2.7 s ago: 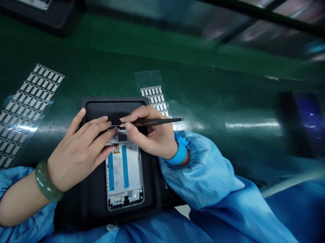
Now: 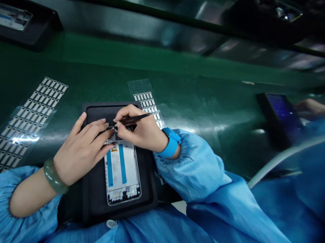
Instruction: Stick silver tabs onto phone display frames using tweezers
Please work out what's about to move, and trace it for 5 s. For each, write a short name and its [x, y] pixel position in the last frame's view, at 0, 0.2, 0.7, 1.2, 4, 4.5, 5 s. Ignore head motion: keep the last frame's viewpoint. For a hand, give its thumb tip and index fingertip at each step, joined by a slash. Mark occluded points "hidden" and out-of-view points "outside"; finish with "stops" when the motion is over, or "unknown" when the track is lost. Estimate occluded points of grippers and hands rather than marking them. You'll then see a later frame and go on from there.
black tweezers: [133, 120] [134, 121] [134, 123] [124, 116] [143, 134] [187, 95] [187, 89]
black tray with phone display frame: hidden hidden hidden hidden outside [92, 141] [105, 153]
left hand: [110, 144]/[114, 131] [111, 146]/[114, 132] [111, 149]/[114, 132] [111, 148]/[113, 132] [35, 192]/[20, 190] [123, 184]/[119, 176] [139, 185]/[148, 172]
right hand: [120, 124]/[117, 121] [121, 125]/[118, 122] [119, 126]/[117, 124] [114, 122]/[111, 120] [133, 130]/[129, 129] [187, 84]/[164, 96] [171, 84]/[170, 87]

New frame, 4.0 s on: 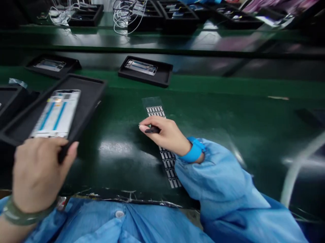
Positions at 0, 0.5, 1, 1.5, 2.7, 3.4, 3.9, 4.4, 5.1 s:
black tweezers: [152, 130] [189, 105] [190, 102] [167, 127] [190, 116] [191, 119] [179, 130] [197, 120] [203, 107]
black tray with phone display frame: [56, 115] [115, 130] [122, 141] [127, 140] stops
clear sheet of silver tabs: [166, 152] [166, 152] [166, 152] [166, 152] [187, 148] [186, 148] [184, 153] [187, 148] [174, 153]
left hand: [81, 152]/[76, 146] [134, 169]/[132, 160] [149, 177]/[157, 166] [153, 149]/[152, 134] [174, 115]/[166, 117] [172, 111]/[163, 123] [177, 115]/[164, 125] [172, 112]/[164, 101] [170, 123]/[173, 111]
right hand: [144, 126]/[142, 125] [185, 96]/[172, 107] [176, 98]/[177, 101] [169, 126]/[164, 123] [176, 114]/[174, 118] [178, 116]/[178, 123] [170, 128]/[168, 127] [179, 119]/[176, 111] [191, 101]/[190, 106]

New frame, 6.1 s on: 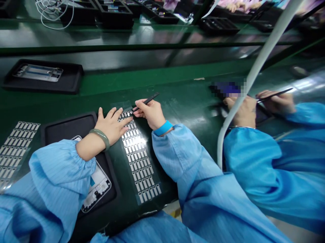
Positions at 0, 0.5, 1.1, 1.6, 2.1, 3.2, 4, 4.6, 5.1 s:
black tweezers: [144, 103] [143, 110] [126, 135] [103, 125] [89, 130] [92, 133] [93, 124] [90, 129] [87, 136]
black tray with phone display frame: [80, 165] [80, 165] [80, 165] [81, 167] [85, 171] stops
clear sheet of silver tabs: [138, 155] [124, 127] stops
small silver tab: hidden [117, 119] [92, 145] [76, 137] [70, 146] [70, 150] [76, 147] stops
left hand: [128, 127]/[132, 118] [119, 122]/[119, 128] [96, 149]/[95, 155] [73, 169]/[62, 147] [78, 171]/[77, 158] [77, 173]/[79, 156] [77, 168]/[81, 154] stops
right hand: [135, 101]/[136, 102] [128, 107]/[127, 106] [96, 143]/[96, 133] [88, 129]/[89, 125] [71, 138]/[85, 131] [75, 142]/[86, 137] [75, 133]/[85, 128] [75, 137]/[83, 132] [75, 140]/[79, 139]

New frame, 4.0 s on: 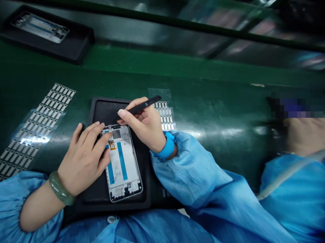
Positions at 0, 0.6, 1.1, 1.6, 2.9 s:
black tweezers: [139, 109] [133, 113] [128, 120] [130, 116] [124, 115]
right hand: [118, 113]/[126, 110] [116, 118]/[122, 114] [115, 121]/[118, 120] [113, 121]/[118, 119] [110, 121]/[114, 118]

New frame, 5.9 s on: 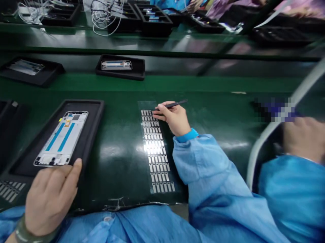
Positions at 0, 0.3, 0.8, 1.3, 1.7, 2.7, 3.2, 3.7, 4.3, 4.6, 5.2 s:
black tweezers: [170, 106] [174, 105] [169, 106] [169, 106] [172, 104] [131, 110] [128, 114] [127, 114] [126, 115] [132, 110] [127, 116]
black tray with phone display frame: [60, 140] [95, 145] [113, 146] [113, 146] [113, 146] [117, 154] [119, 157] stops
clear sheet of silver tabs: [155, 147] [155, 147] [155, 147] [157, 150] [158, 150] [150, 123] stops
small silver tab: hidden hidden hidden hidden [158, 109] [112, 124] [111, 127] stops
left hand: [78, 176]/[88, 163] [108, 183]/[119, 169] [154, 166]/[155, 144] [160, 141]/[156, 126] [159, 138]/[157, 127] [106, 140]/[105, 126] [109, 146]/[108, 134] [109, 146]/[108, 134] [107, 145]/[112, 132] stops
right hand: [159, 104]/[161, 105] [162, 104]/[166, 105] [159, 105]/[162, 106] [158, 104]/[161, 106] [165, 101]/[167, 104] [118, 112]/[123, 113] [113, 119]/[120, 117] [113, 119]/[118, 118] [112, 120]/[117, 119] [116, 112]/[122, 113] [115, 119]/[117, 118]

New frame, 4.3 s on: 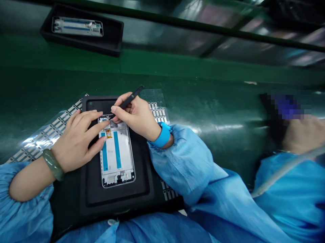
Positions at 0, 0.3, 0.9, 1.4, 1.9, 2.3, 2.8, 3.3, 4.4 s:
black tweezers: [128, 102] [137, 96] [129, 103] [128, 104] [128, 105] [127, 105] [128, 104] [130, 104] [129, 108]
right hand: [109, 108]/[116, 107] [115, 98]/[123, 99] [112, 108]/[116, 105] [113, 109]/[115, 107] [111, 110]/[114, 108] [111, 109]/[115, 108] [111, 109]/[115, 108] [112, 109]/[116, 108] [112, 114]/[114, 113]

